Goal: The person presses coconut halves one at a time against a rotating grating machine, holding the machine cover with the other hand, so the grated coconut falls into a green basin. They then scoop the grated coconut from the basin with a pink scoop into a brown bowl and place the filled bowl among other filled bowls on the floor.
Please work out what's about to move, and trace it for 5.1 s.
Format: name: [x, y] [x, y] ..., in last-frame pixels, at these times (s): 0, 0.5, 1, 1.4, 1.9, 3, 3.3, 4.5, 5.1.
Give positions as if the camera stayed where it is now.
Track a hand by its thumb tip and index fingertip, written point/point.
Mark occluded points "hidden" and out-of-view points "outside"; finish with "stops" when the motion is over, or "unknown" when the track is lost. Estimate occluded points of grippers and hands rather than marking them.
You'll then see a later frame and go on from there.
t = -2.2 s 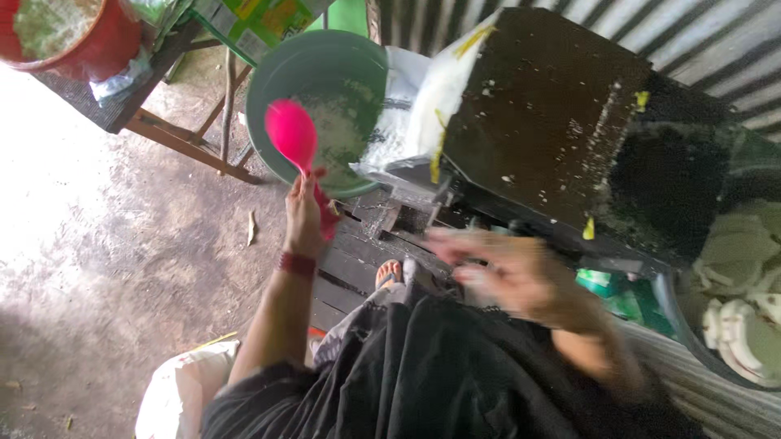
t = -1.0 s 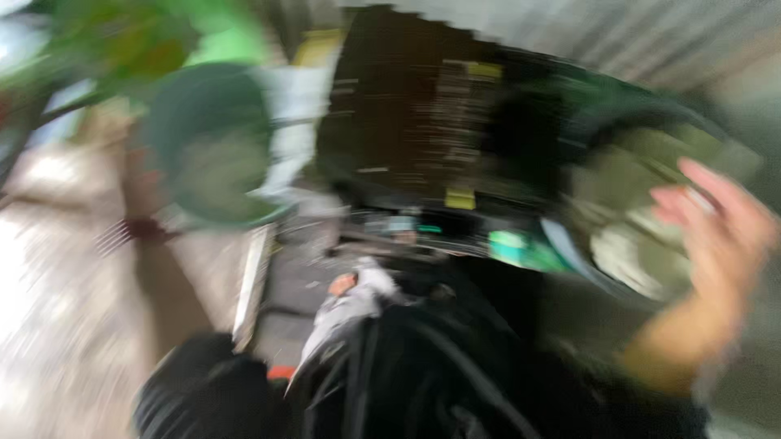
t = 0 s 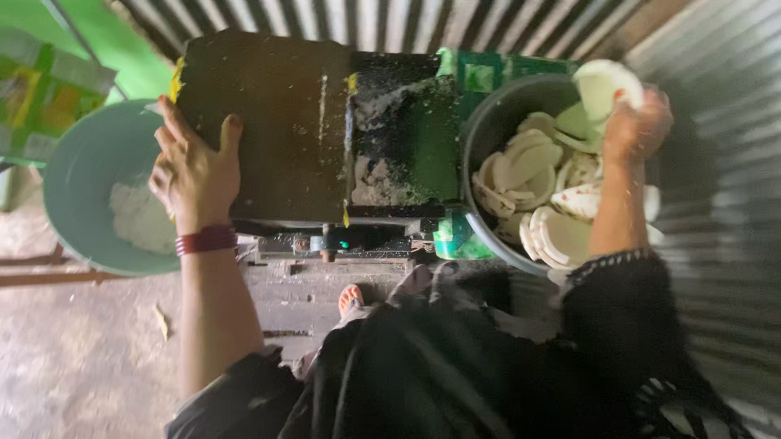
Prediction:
white coconut piece: [607, 89] [411, 120] [391, 121] [379, 131] [378, 140] [383, 156] [382, 157] [384, 145] [382, 154]
left hand: [237, 122]/[152, 98] [262, 113]/[186, 89] [251, 117]/[178, 99] [249, 123]/[174, 104] [249, 126]/[175, 106] [248, 139]/[182, 105] [249, 139]/[184, 107] stops
right hand: [608, 99]/[620, 90] [444, 118]/[426, 96] [399, 144]/[391, 107] [393, 156]/[383, 125] [392, 166]/[393, 146] [397, 167]/[401, 153] [399, 172]/[403, 155] [413, 150]/[421, 139] [396, 168]/[402, 148]

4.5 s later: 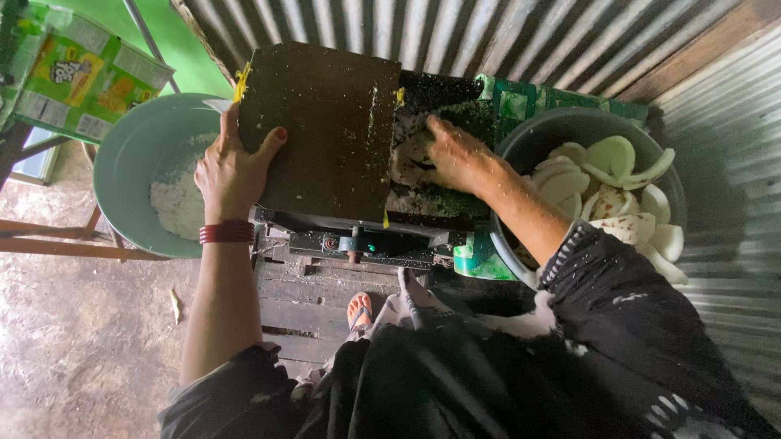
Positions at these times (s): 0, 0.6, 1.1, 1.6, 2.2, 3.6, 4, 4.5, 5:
white coconut piece: [412, 159] [410, 167] [414, 166] [402, 179] [427, 145] [406, 174] [404, 170] [399, 172] [398, 166]
left hand: [284, 132]/[234, 104] [287, 135]/[237, 107] [286, 132]/[238, 106] [286, 142]/[241, 118] [283, 137]/[238, 114] stops
right hand: [440, 167]/[448, 157] [422, 181]/[429, 163] [436, 180]/[444, 165] [437, 179]/[442, 172] [445, 158]/[436, 151] [408, 178]/[407, 159] [411, 182]/[399, 163] [417, 177]/[407, 166] [405, 183]/[394, 145]

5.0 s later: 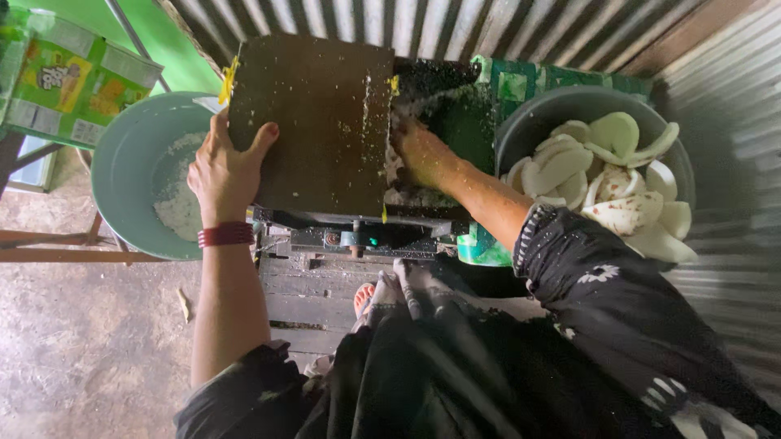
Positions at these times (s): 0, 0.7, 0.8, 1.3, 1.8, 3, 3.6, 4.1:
white coconut piece: hidden hidden hidden hidden hidden [555, 159] [420, 110] [416, 132]
left hand: [275, 127]/[228, 108] [279, 130]/[227, 111] [280, 130]/[227, 111] [277, 130]/[224, 110] [252, 130]/[208, 114] [266, 125]/[215, 109] [273, 124]/[224, 109] [275, 127]/[225, 110]
right hand: [405, 173]/[391, 133] [427, 165]/[425, 163] [425, 166]/[422, 163] [407, 167]/[399, 158] [434, 123]/[429, 114] [560, 156]/[566, 137] [440, 118]/[419, 83] [431, 147]/[410, 107]

